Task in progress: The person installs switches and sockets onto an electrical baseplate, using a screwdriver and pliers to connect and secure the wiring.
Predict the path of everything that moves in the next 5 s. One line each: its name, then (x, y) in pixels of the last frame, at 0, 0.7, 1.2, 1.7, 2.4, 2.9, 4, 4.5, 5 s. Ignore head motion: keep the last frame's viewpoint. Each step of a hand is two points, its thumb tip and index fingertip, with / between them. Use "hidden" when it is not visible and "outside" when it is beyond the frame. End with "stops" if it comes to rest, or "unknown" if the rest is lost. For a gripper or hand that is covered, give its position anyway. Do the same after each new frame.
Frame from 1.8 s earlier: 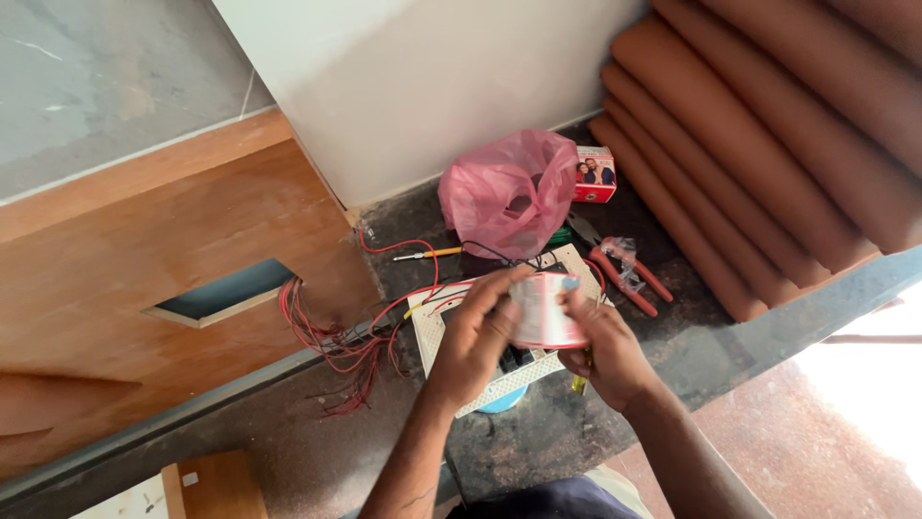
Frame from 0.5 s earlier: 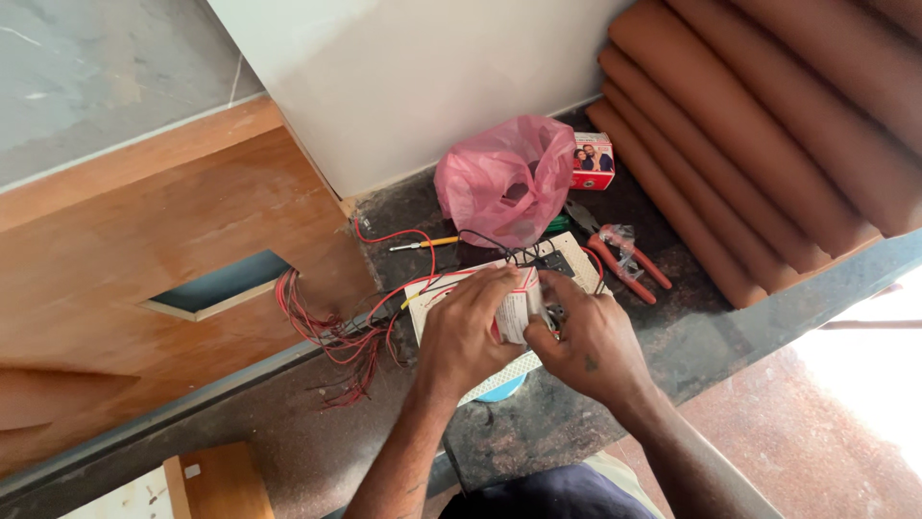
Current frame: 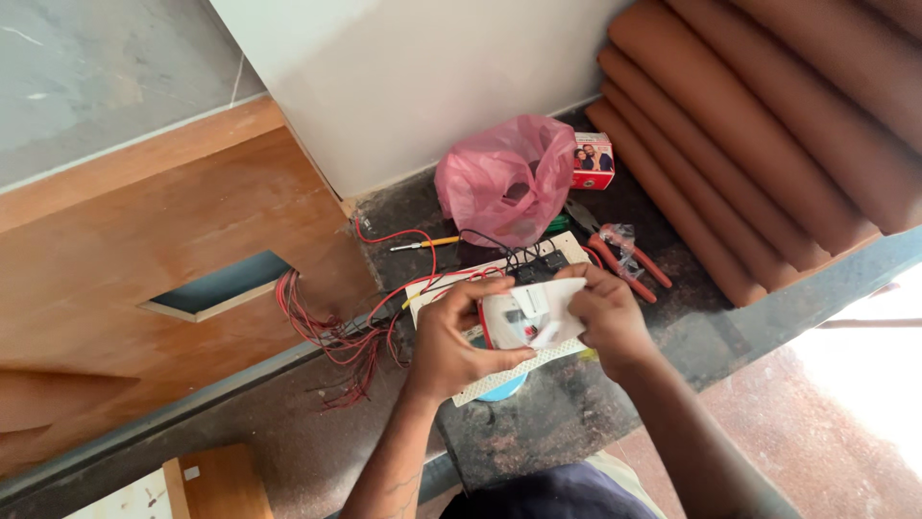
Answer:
red and white cardboard box: (527, 316) (490, 302) (484, 329) (616, 233) (632, 306) (640, 343) (545, 118) stops
black and white regulator module: hidden hidden hidden (471, 306) (502, 297) (483, 281) (519, 297) (527, 294) (572, 273)
clear plastic wrapper: hidden hidden hidden (471, 306) (499, 295) (482, 280) (519, 294) (527, 293) (569, 270)
small yellow utility knife: (588, 355) (577, 315) hidden hidden hidden hidden hidden hidden hidden
left hand: (528, 354)/(508, 287) (418, 315)/(464, 271) (433, 302)/(474, 282) (439, 293)/(464, 267) (490, 293)/(479, 271) (463, 275)/(467, 256) (495, 293)/(492, 289) (482, 294)/(508, 301) (435, 300)/(445, 306)
right hand: (562, 304)/(545, 289) (503, 352)/(529, 241) (456, 384)/(500, 281) (580, 258)/(638, 203) (547, 355)/(557, 278) (638, 371)/(655, 314) (513, 326)/(517, 274) (543, 310)/(527, 272) (558, 297)/(572, 251)

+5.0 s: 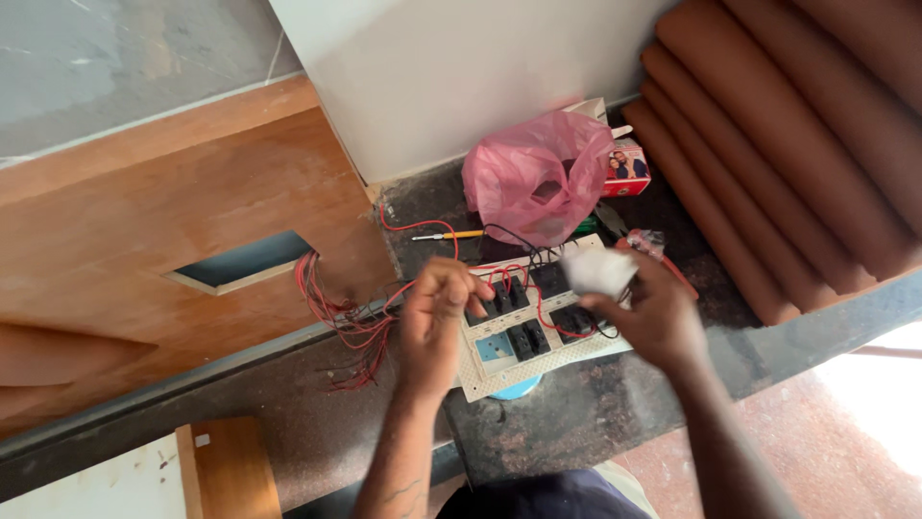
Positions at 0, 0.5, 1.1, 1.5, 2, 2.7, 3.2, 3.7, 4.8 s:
black and white regulator module: (599, 272) (558, 306) (518, 319) (522, 323) (519, 322) (545, 319) (532, 315) (531, 333) (522, 336)
clear plastic wrapper: (596, 270) (558, 297) (519, 305) (525, 305) (521, 304) (549, 308) (537, 311) (549, 316) (539, 334)
small yellow utility knife: hidden hidden hidden hidden (591, 348) (607, 341) hidden hidden (606, 393)
left hand: (460, 290)/(469, 295) (528, 284)/(542, 283) (496, 273)/(493, 280) (487, 272)/(496, 295) (527, 295)/(537, 291) (575, 330)/(565, 302) (574, 353)/(529, 302) (562, 368)/(524, 290) (492, 334)/(487, 323)
right hand: (583, 296)/(601, 250) (557, 318)/(550, 298) (545, 309)/(546, 278) (566, 287)/(568, 295) (577, 291)/(575, 277) (603, 298)/(598, 301) (559, 326)/(564, 307) (595, 292)/(602, 286) (563, 341)/(553, 329)

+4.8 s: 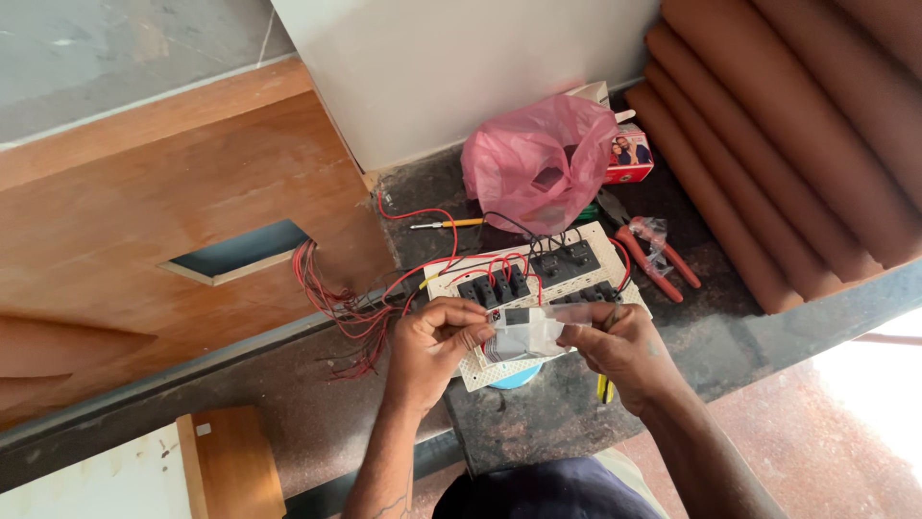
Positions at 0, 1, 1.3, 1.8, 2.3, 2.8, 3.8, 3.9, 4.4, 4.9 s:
black and white regulator module: (520, 332) (528, 310) (528, 309) (572, 296) (575, 292) (587, 297) (491, 300) (493, 299) (489, 308) (500, 307)
white wired switch plate: (533, 298) (533, 298) (533, 298) (533, 298) (533, 298) (526, 246) (501, 244) stops
small yellow utility knife: (605, 388) (590, 380) (598, 388) (592, 383) (590, 387) (619, 350) hidden hidden hidden hidden
left hand: (490, 330)/(485, 319) (489, 355)/(469, 287) (493, 309)/(498, 298) (469, 307)/(471, 306) (456, 379)/(484, 351) (467, 282)/(471, 278) (438, 284)/(452, 277) (430, 284)/(457, 277) (456, 297)/(468, 286) (457, 280)/(443, 279)
right hand: (562, 336)/(552, 324) (570, 308)/(564, 311) (555, 331)/(548, 306) (556, 315)/(558, 300) (589, 292)/(578, 302) (569, 323)/(610, 277) (478, 329)/(517, 280) (480, 326)/(518, 280) (481, 332)/(512, 295) (486, 328)/(522, 293)

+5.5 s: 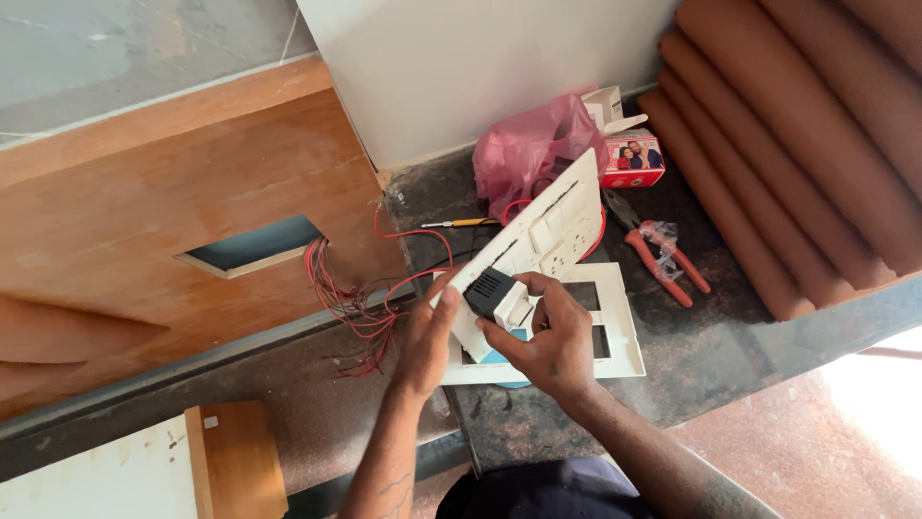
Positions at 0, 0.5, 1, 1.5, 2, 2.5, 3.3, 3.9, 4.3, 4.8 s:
black and white regulator module: (497, 297) (502, 298) (494, 297) (497, 292) (487, 301) (487, 290) stops
left hand: (450, 292)/(475, 267) (478, 327)/(485, 276) (466, 290)/(475, 268) (462, 289)/(475, 266) (472, 292)/(477, 273) (461, 321)/(429, 254) (480, 311)/(446, 262) (478, 304)/(453, 275) (476, 283)/(451, 283) (493, 314)/(454, 276)
right hand: (488, 325)/(519, 279) (492, 326)/(516, 275) (490, 328)/(514, 275) (496, 327)/(522, 270) (529, 333)/(498, 322) (519, 318)/(493, 299) (490, 314)/(461, 278) (493, 285)/(490, 240) (492, 284)/(502, 247) (513, 301)/(501, 237)

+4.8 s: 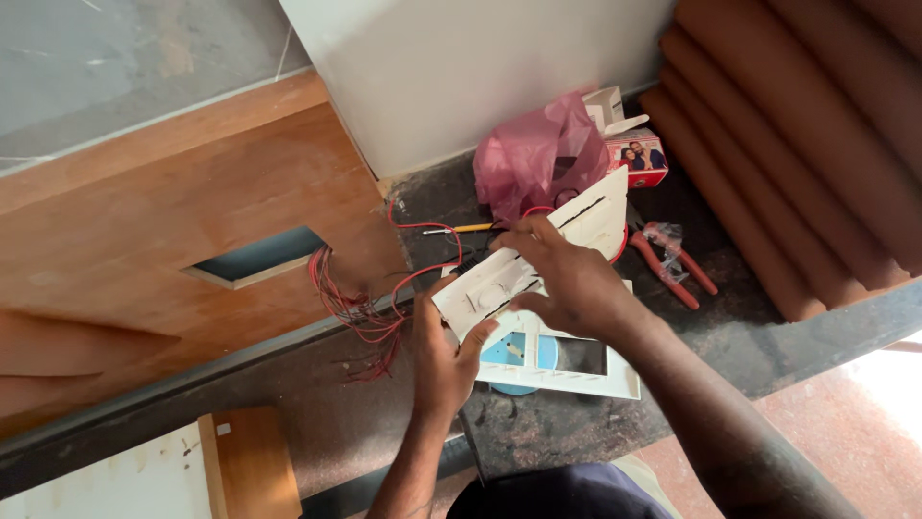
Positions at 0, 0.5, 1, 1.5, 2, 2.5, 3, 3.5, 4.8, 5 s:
black and white regulator module: (487, 296) (491, 289) (487, 306) (516, 314) (513, 357) stops
white wired switch plate: (534, 257) (540, 249) (558, 274) (567, 294) (556, 311) stops
white switch cover frame: (537, 339) (537, 339) (525, 350) (528, 366) hidden hidden hidden hidden hidden hidden
small yellow utility knife: hidden hidden hidden (659, 340) (643, 366) hidden hidden hidden hidden hidden
left hand: (495, 321)/(455, 284) (490, 306)/(455, 300) (474, 358)/(439, 325) (504, 377)/(482, 382) (475, 381)/(469, 374) (468, 356)/(463, 349) (534, 365)/(526, 344) (543, 370)/(532, 349) (534, 381)/(525, 359) (512, 366)/(507, 352)
right hand: (515, 308)/(502, 244) (510, 290)/(507, 236) (551, 296)/(532, 266) (579, 329)/(564, 335) (568, 380)/(554, 371) (603, 314)/(605, 316) (560, 384)/(552, 369) (584, 352)/(577, 342) (528, 323)/(535, 316) (532, 325)/(537, 317)

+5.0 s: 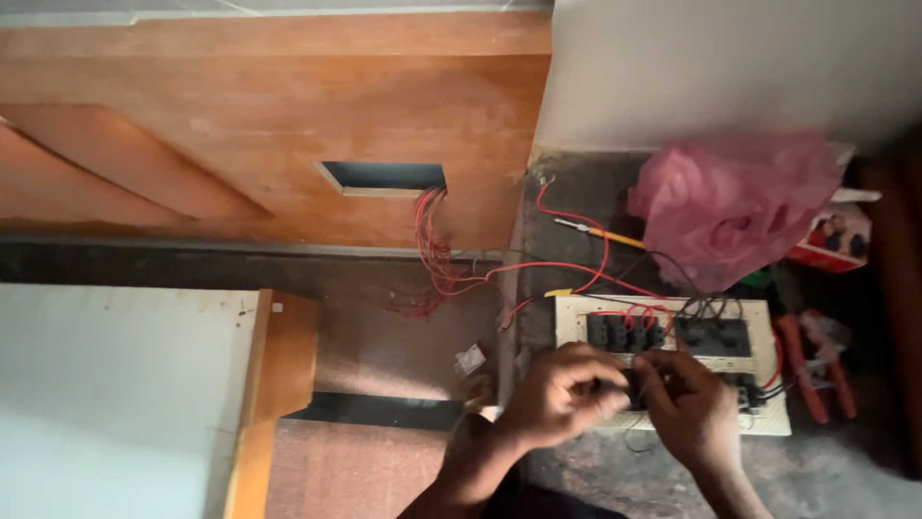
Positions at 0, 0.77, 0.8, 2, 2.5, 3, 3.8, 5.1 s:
left hand: (620, 403)/(619, 386) (444, 233)/(450, 220) (442, 232)/(450, 221) (445, 256)/(447, 261) (437, 258)/(437, 260) (450, 259)/(446, 264) (423, 243)/(416, 249) (461, 234)/(454, 225)
right hand: (642, 366)/(647, 359) (657, 382)/(671, 372) (654, 383)/(667, 364) (451, 234)/(456, 245) (458, 243)/(457, 257) (454, 261)/(450, 265) (466, 238)/(459, 242) (400, 327)/(410, 326)

